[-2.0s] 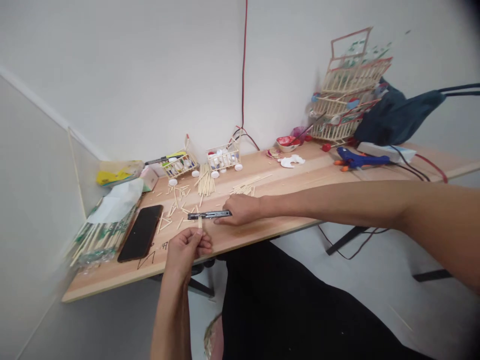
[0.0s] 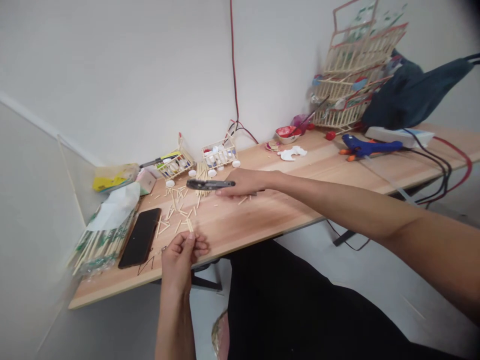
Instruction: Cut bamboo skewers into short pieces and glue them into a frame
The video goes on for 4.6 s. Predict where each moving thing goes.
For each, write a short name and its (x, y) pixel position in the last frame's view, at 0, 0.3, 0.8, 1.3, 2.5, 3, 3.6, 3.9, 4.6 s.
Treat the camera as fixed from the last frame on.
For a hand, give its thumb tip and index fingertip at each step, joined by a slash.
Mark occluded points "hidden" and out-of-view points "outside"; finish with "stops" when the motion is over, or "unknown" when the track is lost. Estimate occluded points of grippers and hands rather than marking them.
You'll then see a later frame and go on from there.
black cutting pliers: (215, 184) (230, 143) (268, 138) (256, 144) (254, 147) (253, 148) (245, 156) (243, 154) (244, 148)
short bamboo stick: (189, 226) (194, 221) (216, 195) (233, 174) (248, 166) (247, 166) (241, 175) hidden hidden
short bamboo stick: (191, 226) (196, 220) (236, 188) hidden hidden hidden hidden hidden hidden
short bamboo stick: hidden hidden hidden hidden hidden (165, 220) (230, 178) (238, 172) hidden
left hand: (199, 233)/(199, 238) (203, 227)/(203, 232) (234, 192)/(235, 194) (237, 179)/(236, 180) (164, 226)/(162, 225) (157, 229)/(158, 230) (235, 182)/(232, 184) (245, 177)/(241, 177) (240, 181)/(237, 178)
right hand: (215, 196)/(233, 197) (227, 152)/(233, 163) (262, 138)/(258, 152) (249, 153)/(246, 160) (246, 160)/(250, 168) (245, 160)/(250, 169) (239, 170)/(243, 176) (240, 169)/(242, 173) (241, 163)/(240, 164)

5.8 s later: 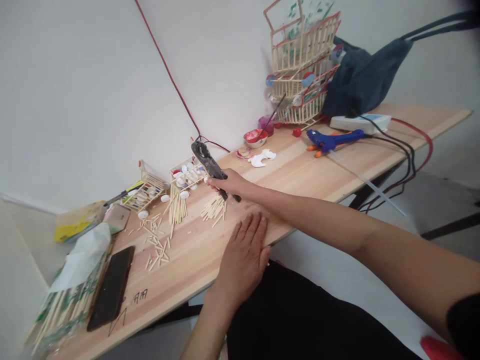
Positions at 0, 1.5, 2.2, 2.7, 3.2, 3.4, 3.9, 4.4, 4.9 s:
black cutting pliers: (212, 167) (202, 183) (210, 173) (209, 175) (206, 176) (207, 173) (203, 181) (200, 186) (189, 224)
short bamboo stick: hidden (200, 198) (206, 195) (204, 196) (205, 199) (205, 197) (200, 194) (194, 202) (154, 247)
short bamboo stick: hidden (198, 196) (208, 194) (206, 194) (205, 195) (206, 193) (198, 190) (194, 198) (154, 241)
left hand: (267, 248)/(268, 220) (212, 203)/(213, 210) (213, 203)/(218, 201) (213, 203)/(216, 203) (214, 204)/(217, 208) (206, 202)/(215, 201) (209, 202)/(215, 207) (202, 209)/(207, 218) (159, 256)/(172, 257)
right hand: (208, 182)/(211, 185) (205, 200)/(205, 198) (201, 190)/(211, 192) (199, 190)/(208, 194) (199, 193)/(209, 196) (198, 192)/(210, 195) (201, 198)/(210, 200) (201, 200)/(207, 200) (187, 242)/(213, 235)

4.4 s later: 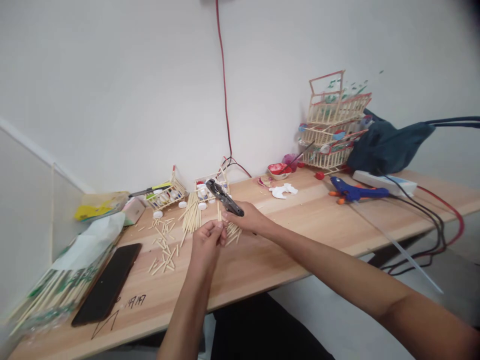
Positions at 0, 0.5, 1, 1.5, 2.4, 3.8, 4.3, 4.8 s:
black cutting pliers: (227, 200) (212, 234) (196, 246) (192, 250) (178, 263) (177, 263) (180, 246) (248, 172)
short bamboo stick: (219, 214) (178, 247) (171, 257) (167, 262) (151, 278) (155, 274) (152, 274) (167, 258)
short bamboo stick: (220, 210) (179, 241) (173, 252) (169, 257) (154, 273) (157, 270) (155, 274) (169, 259)
left hand: (225, 222)/(226, 233) (182, 257)/(190, 262) (173, 265)/(182, 272) (169, 271)/(178, 276) (154, 286)/(162, 292) (157, 281)/(166, 284) (156, 283)/(164, 283) (172, 267)/(170, 270)
right hand: (224, 214)/(228, 216) (210, 251)/(230, 252) (191, 262)/(215, 261) (186, 267)/(215, 262) (171, 282)/(199, 269) (169, 280)/(200, 266) (174, 263)/(202, 259) (244, 167)/(240, 185)

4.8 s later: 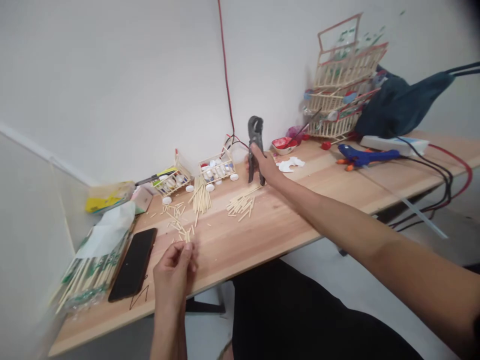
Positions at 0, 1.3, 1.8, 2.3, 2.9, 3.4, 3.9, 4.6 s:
black cutting pliers: (256, 146) (238, 162) (246, 155) stops
short bamboo stick: (186, 237) (232, 179) (239, 175) stops
short bamboo stick: (188, 237) (233, 187) (236, 208) hidden hidden hidden hidden hidden
left hand: (193, 244)/(191, 247) (238, 184)/(237, 189) (238, 215)/(238, 217) (212, 223)/(212, 229) (221, 218)/(223, 207) (216, 249)/(213, 239) (173, 214)/(170, 213) (170, 212)/(170, 215)
right hand: (252, 141)/(247, 161) (231, 176)/(232, 180) (237, 164)/(240, 173) stops

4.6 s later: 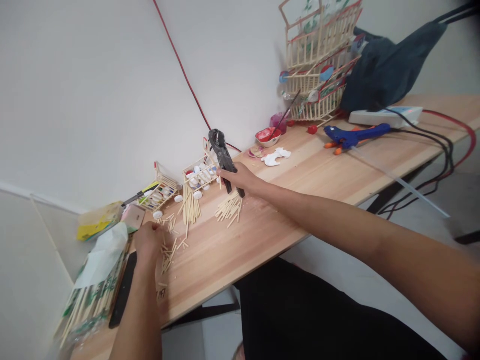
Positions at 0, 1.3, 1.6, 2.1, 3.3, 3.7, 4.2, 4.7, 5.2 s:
black cutting pliers: (224, 158) (220, 164) (219, 164) (212, 171) (211, 172) (216, 172) (213, 175) (205, 182) (210, 182)
short bamboo stick: (221, 182) (218, 189) (217, 189) (214, 199) (216, 199) (217, 198) (215, 201) (214, 204) (212, 207)
short bamboo stick: hidden hidden hidden (206, 215) (209, 197) (210, 194) (209, 195) (206, 204) (210, 205)
right hand: (216, 171)/(222, 180) (214, 178)/(220, 186) (212, 179)/(217, 186) (207, 188)/(212, 193) (207, 191)/(208, 191) (209, 187)/(210, 189) (206, 192)/(207, 191) (205, 203)/(210, 202) (205, 201)/(212, 202)

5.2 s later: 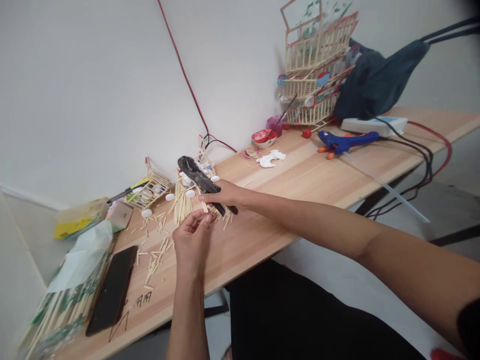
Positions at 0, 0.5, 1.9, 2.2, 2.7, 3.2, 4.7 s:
black cutting pliers: (203, 181) (202, 182) (200, 184) (199, 183) (193, 190) (199, 186) (204, 258)
short bamboo stick: (205, 207) (203, 208) (200, 210) (200, 210) (199, 213) (189, 218) (177, 285)
short bamboo stick: (203, 204) (201, 205) (198, 207) (198, 207) (198, 210) (186, 213) (176, 273)
left hand: (211, 217)/(208, 212) (205, 217)/(207, 215) (203, 217)/(195, 215) (203, 217)/(195, 215) (200, 216)/(200, 217) (195, 227)/(197, 229) (180, 296)/(186, 299)
right hand: (198, 201)/(205, 202) (196, 202)/(204, 204) (193, 203)/(202, 202) (193, 204)/(202, 203) (196, 207)/(205, 208) (196, 204)/(205, 205) (202, 284)/(227, 271)

